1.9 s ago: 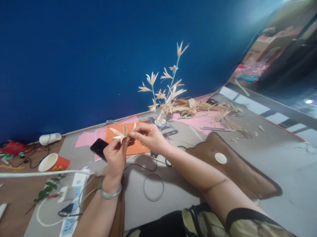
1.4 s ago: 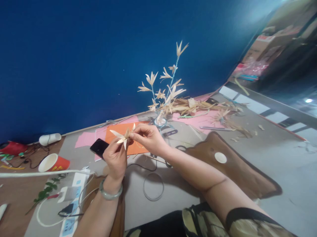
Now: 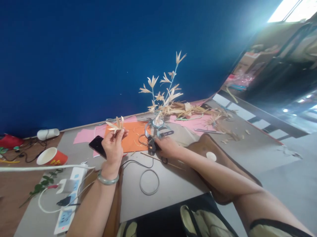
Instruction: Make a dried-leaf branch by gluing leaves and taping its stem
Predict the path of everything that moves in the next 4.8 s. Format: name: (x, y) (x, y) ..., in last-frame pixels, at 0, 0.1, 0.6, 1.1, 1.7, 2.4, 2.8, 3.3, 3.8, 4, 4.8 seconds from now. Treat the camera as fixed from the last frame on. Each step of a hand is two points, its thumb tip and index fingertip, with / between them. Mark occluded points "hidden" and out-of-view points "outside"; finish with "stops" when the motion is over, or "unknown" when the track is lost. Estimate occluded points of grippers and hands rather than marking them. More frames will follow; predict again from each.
black hot glue gun: (153, 145) (153, 143) (150, 129) (140, 129) (141, 130) (141, 130) (142, 130) (143, 128) (149, 135) (160, 134) (168, 130)
right hand: (161, 149)/(157, 144) (161, 147)/(158, 141) (151, 136)/(150, 141) (141, 137)/(139, 138) (141, 136)/(143, 141) (141, 137)/(142, 140) (142, 137)/(145, 141) (143, 136)/(144, 139) (156, 139)/(152, 133) (165, 138)/(164, 135) (174, 134)/(176, 130)

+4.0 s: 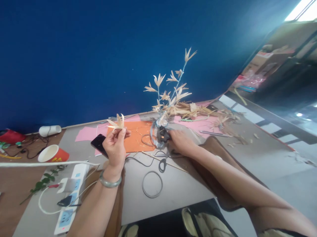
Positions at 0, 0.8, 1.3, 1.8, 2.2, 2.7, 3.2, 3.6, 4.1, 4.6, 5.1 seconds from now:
dried-leaf flower: (118, 124) (124, 125) (130, 128) (130, 127) (130, 126) (126, 129) (127, 128) (127, 130) (127, 131) (130, 131) (132, 133)
black hot glue gun: (164, 135) (172, 131) (178, 134) stops
left hand: (125, 129)/(123, 130) (129, 132)/(127, 133) (137, 134)/(135, 137) (135, 132)/(134, 134) (134, 132)/(132, 133) (132, 134)/(129, 135) (131, 135)/(129, 135) (132, 135)/(131, 135) (133, 136)/(130, 134) (135, 136)/(133, 133) (136, 137)/(135, 136)
right hand: (170, 140)/(168, 135) (179, 135)/(181, 131) (139, 132)/(136, 129) (134, 129)/(136, 132) (135, 126)/(139, 131) (131, 127)/(133, 133) (131, 127)/(134, 134) (132, 129)/(134, 135) (133, 135)/(133, 135) (134, 135)/(136, 135) (136, 135)/(137, 136)

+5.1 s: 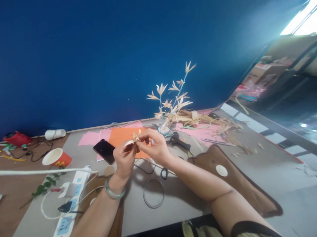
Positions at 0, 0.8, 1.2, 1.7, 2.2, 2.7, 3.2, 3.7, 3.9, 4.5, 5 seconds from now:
dried-leaf flower: (135, 139) (137, 139) (138, 140) (139, 141) (140, 143) (138, 143) (141, 144) (140, 144) (139, 144) (137, 146) (142, 147)
left hand: (138, 143)/(138, 142) (139, 142)/(139, 138) (139, 142)/(140, 141) (139, 144)/(139, 146) (141, 146)/(142, 145) (140, 144)/(141, 146) (140, 146)/(140, 145) (140, 149)/(142, 147) (142, 149)/(143, 150) stops
right hand: (138, 142)/(140, 143) (139, 140)/(139, 140) (140, 141)/(138, 140) (142, 143)/(141, 136) (143, 139)/(143, 140) (148, 140)/(148, 143) (142, 157)/(147, 140) (143, 146)/(145, 148) (142, 148)/(142, 148) (139, 154)/(138, 152) (153, 154)/(148, 146)

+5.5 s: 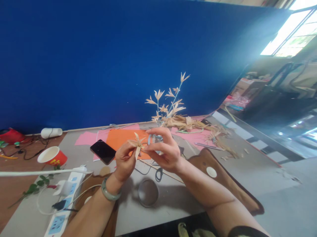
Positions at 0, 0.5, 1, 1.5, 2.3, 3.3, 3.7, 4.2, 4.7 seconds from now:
right hand: (148, 148)/(146, 149) (142, 153)/(153, 124) (144, 148)/(153, 125) (145, 147)/(153, 126) (144, 140)/(150, 144) (148, 143)/(153, 147) (146, 148)/(150, 146) (144, 142)/(150, 147) (146, 143)/(152, 147)

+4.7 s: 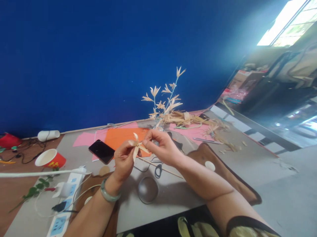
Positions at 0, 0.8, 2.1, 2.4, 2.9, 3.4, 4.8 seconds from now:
dried-leaf flower: (137, 145) (140, 145) (139, 145) (137, 143) (136, 142) (136, 142) (122, 129)
left hand: (138, 147)/(138, 147) (140, 149)/(139, 149) (140, 147)/(139, 149) (140, 145)/(140, 149) (140, 144)/(139, 146) (139, 145)/(137, 146) (127, 139)/(126, 136)
right hand: (143, 141)/(148, 145) (139, 150)/(142, 146) (145, 142)/(149, 147) (143, 140)/(147, 145) (142, 138)/(145, 143) (142, 139)/(146, 143) (132, 150)/(133, 154)

